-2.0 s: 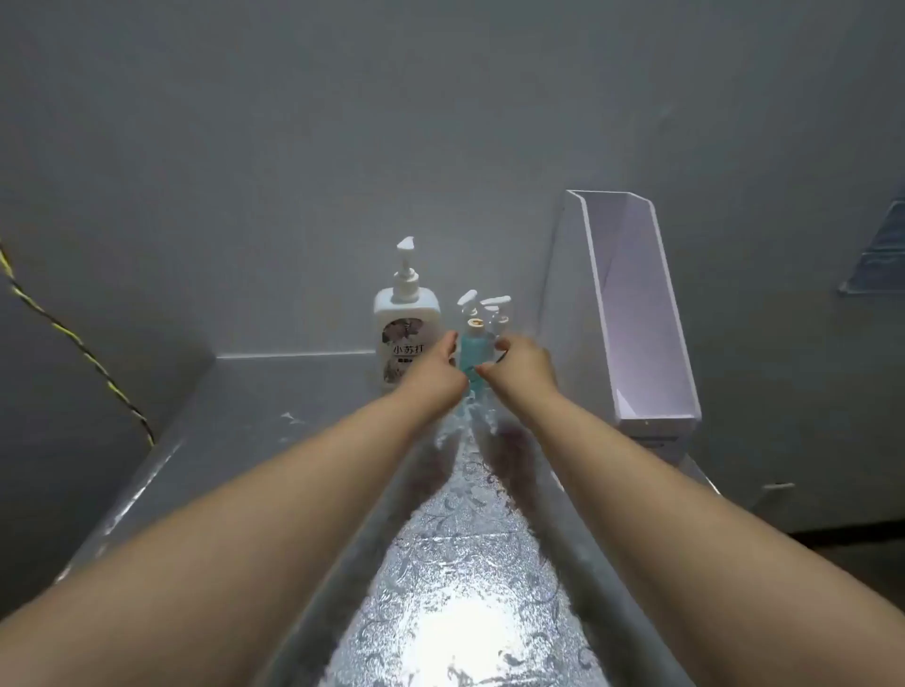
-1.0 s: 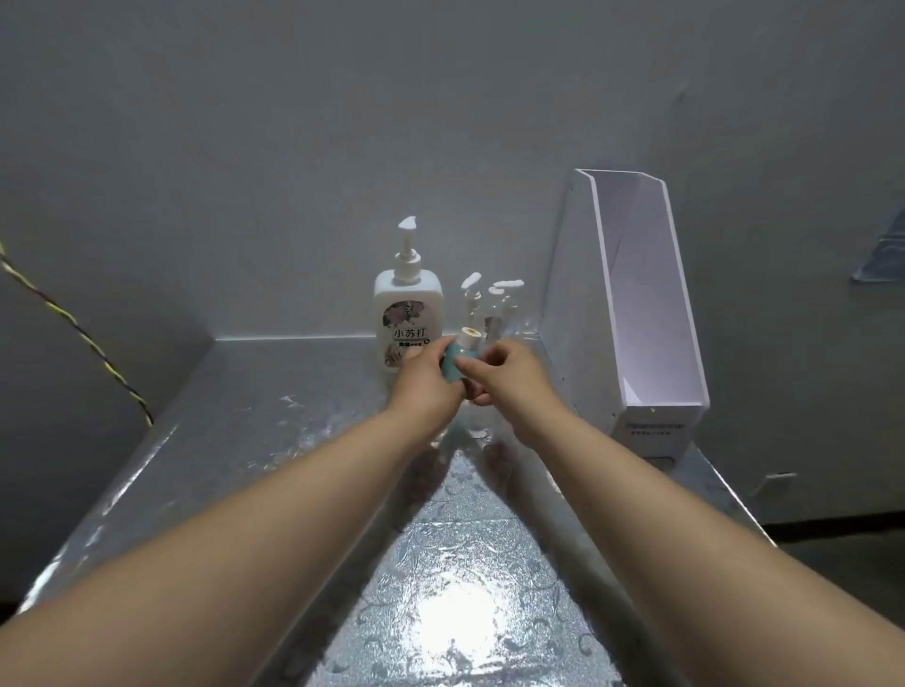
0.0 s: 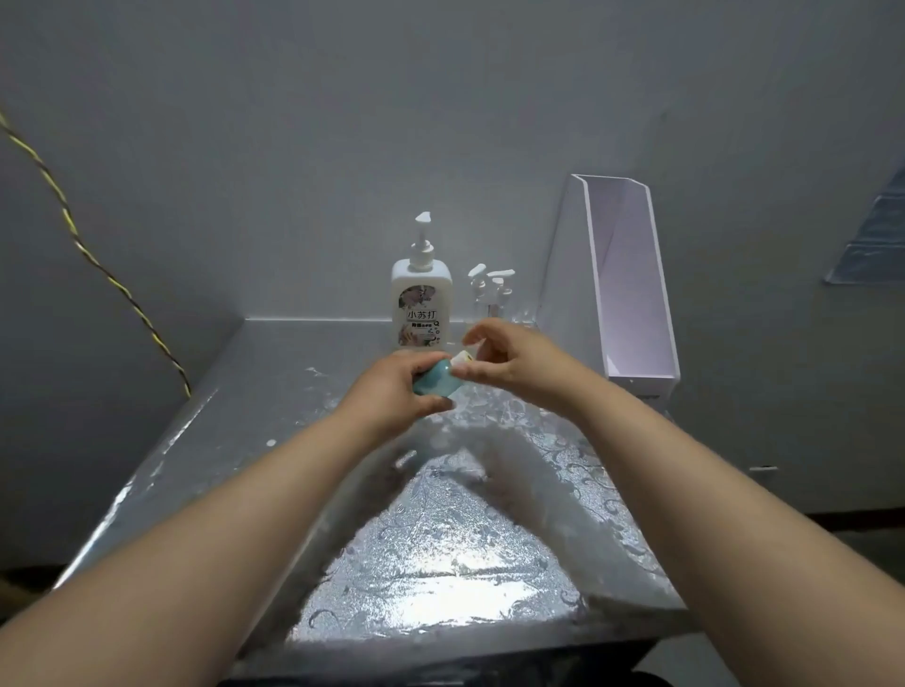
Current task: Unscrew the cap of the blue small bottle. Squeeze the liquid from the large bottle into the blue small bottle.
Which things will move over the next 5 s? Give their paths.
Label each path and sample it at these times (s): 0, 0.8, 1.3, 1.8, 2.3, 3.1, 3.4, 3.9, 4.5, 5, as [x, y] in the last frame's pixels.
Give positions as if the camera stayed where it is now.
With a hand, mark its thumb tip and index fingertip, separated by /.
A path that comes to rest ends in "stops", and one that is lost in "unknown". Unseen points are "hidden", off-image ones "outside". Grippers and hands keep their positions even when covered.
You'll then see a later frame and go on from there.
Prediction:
small blue bottle: [437, 380] [432, 392] [431, 397] [415, 376] [368, 319] [381, 341] [367, 328] [363, 316] [380, 308] [379, 303]
small white and yellow cap: [462, 363] [461, 380] [471, 377] [486, 408] [499, 435] stops
large white pump bottle: [421, 302] [421, 302] [421, 302] [421, 302] [421, 302] [426, 344] stops
left hand: [454, 406]/[457, 356] [444, 417]/[446, 365] [443, 428]/[441, 379] [427, 403]/[425, 358] [384, 318]/[374, 303] [399, 336]/[389, 320] [386, 324]/[370, 305] [386, 323]/[368, 296] [400, 322]/[380, 294] [400, 318]/[379, 280]
right hand: [449, 369]/[457, 354] [456, 382]/[458, 374] [473, 387]/[466, 373] [494, 429]/[485, 407] [420, 332]/[461, 297] [444, 372]/[433, 336] [443, 279]/[451, 295] [417, 265]/[397, 252] [400, 238]/[408, 245] [392, 256]/[403, 253]

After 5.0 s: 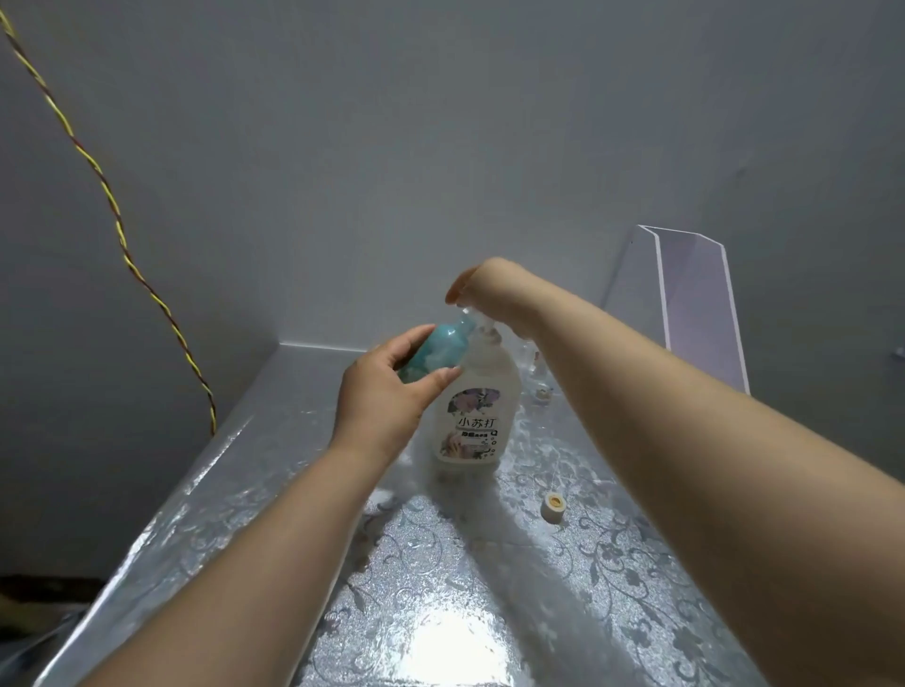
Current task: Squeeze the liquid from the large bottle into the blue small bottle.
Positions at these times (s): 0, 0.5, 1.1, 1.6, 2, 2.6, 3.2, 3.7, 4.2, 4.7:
left hand: [459, 369]/[438, 326] [449, 360]/[423, 330] [428, 375]/[396, 331] [433, 379]/[405, 336] [435, 380]/[407, 340] [437, 382]/[409, 341] [435, 383]/[410, 343] [436, 383]/[411, 344] [437, 380]/[411, 340] [441, 378]/[418, 341]
right hand: [451, 299]/[458, 295] [455, 299]/[454, 298] [469, 313]/[449, 313] [472, 306]/[442, 309] [490, 310]/[449, 309] [477, 316]/[454, 320] [484, 316]/[455, 322] [466, 311]/[456, 313] [469, 304]/[455, 309] [463, 305]/[462, 307]

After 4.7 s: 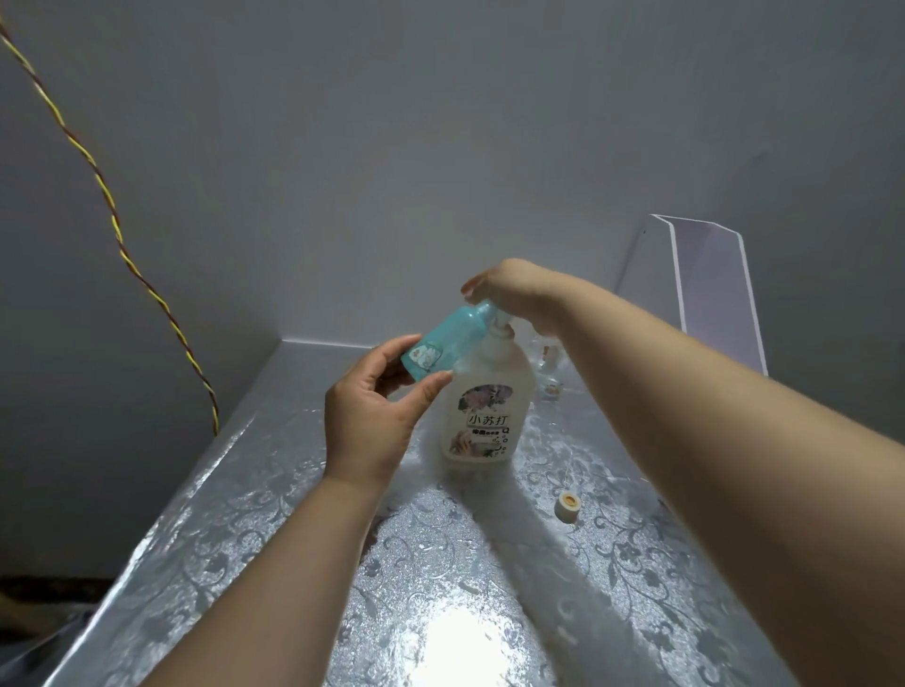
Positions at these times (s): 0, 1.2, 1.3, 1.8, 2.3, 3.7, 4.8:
right hand: [472, 298]/[470, 300] [468, 306]/[463, 308] [469, 299]/[467, 304] [484, 322]/[474, 324] [468, 302]/[461, 304] [481, 306]/[463, 316] [473, 312]/[453, 314]

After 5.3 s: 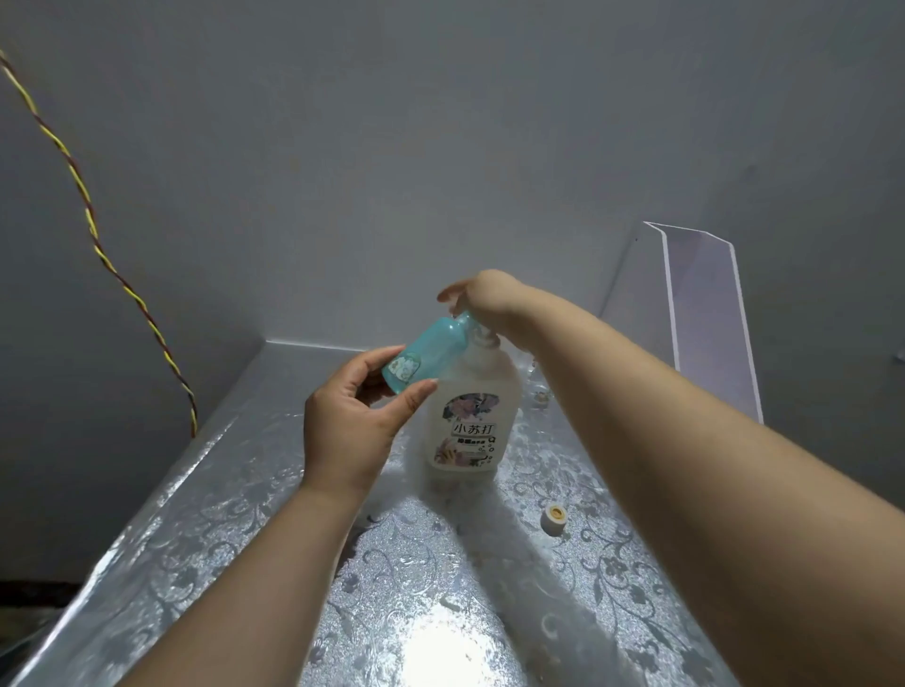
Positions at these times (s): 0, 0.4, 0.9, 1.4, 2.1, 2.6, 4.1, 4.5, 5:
right hand: [474, 306]/[443, 301] [452, 293]/[449, 298] [480, 314]/[450, 313] [456, 306]/[443, 312] [459, 303]/[442, 312] [445, 299]/[449, 310] [460, 301]/[458, 308] stops

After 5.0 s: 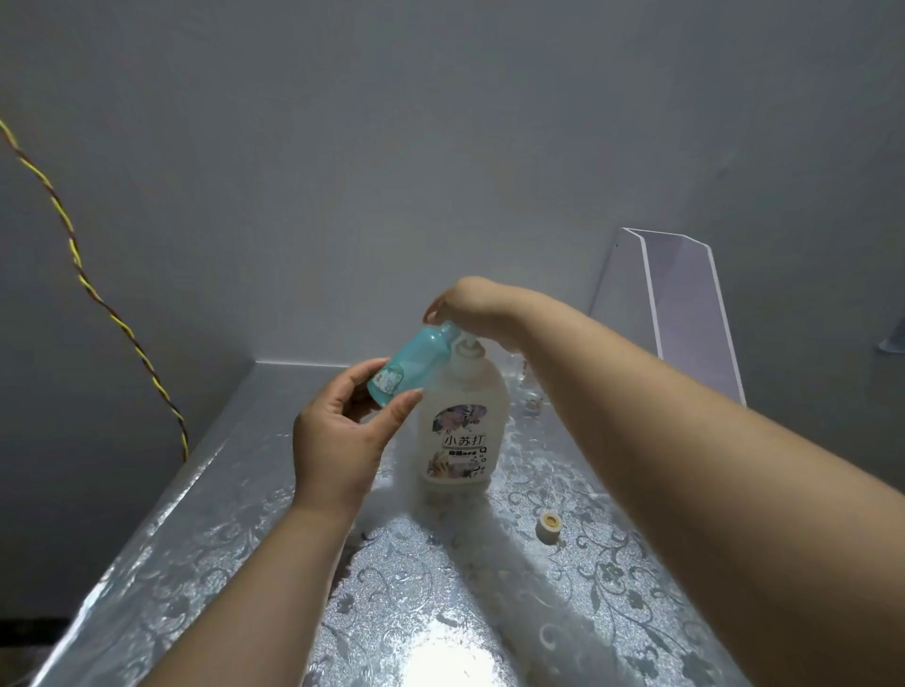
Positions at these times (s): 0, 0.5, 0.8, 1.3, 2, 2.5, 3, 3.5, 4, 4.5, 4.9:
right hand: [441, 315]/[440, 322] [446, 320]/[439, 324] [446, 315]/[429, 317] [437, 310]/[440, 316] [433, 308]/[438, 315] [459, 332]/[435, 339] [448, 319]/[429, 320] [424, 299]/[440, 311] [436, 318]/[432, 321] [427, 316]/[431, 320] [425, 304]/[440, 317]

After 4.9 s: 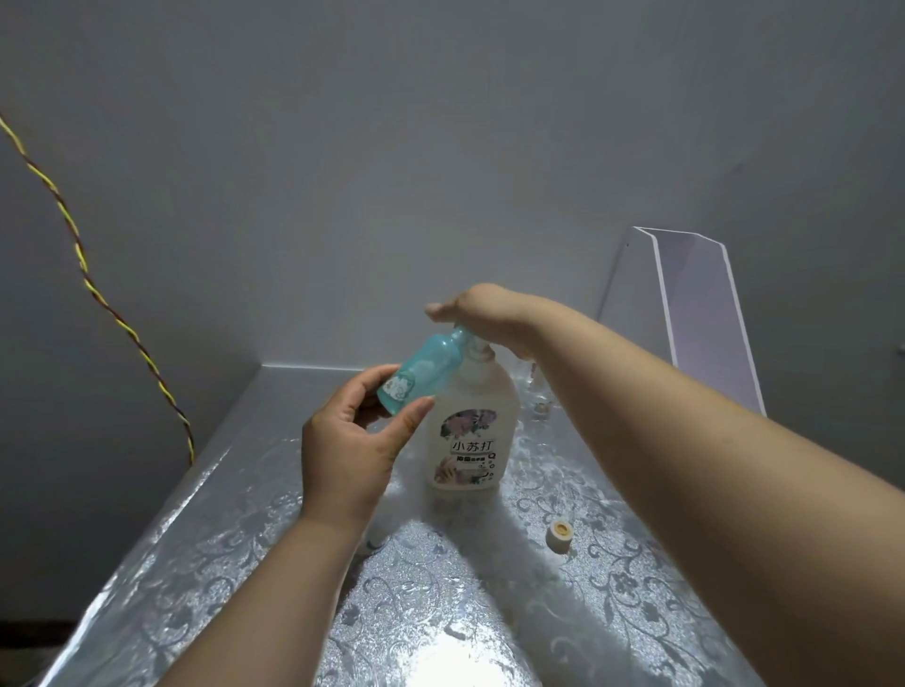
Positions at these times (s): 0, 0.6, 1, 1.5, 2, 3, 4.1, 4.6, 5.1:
right hand: [431, 306]/[446, 320] [446, 322]/[444, 326] [432, 303]/[446, 313] [430, 303]/[442, 317] [442, 320]/[449, 327] [434, 292]/[453, 302] unknown

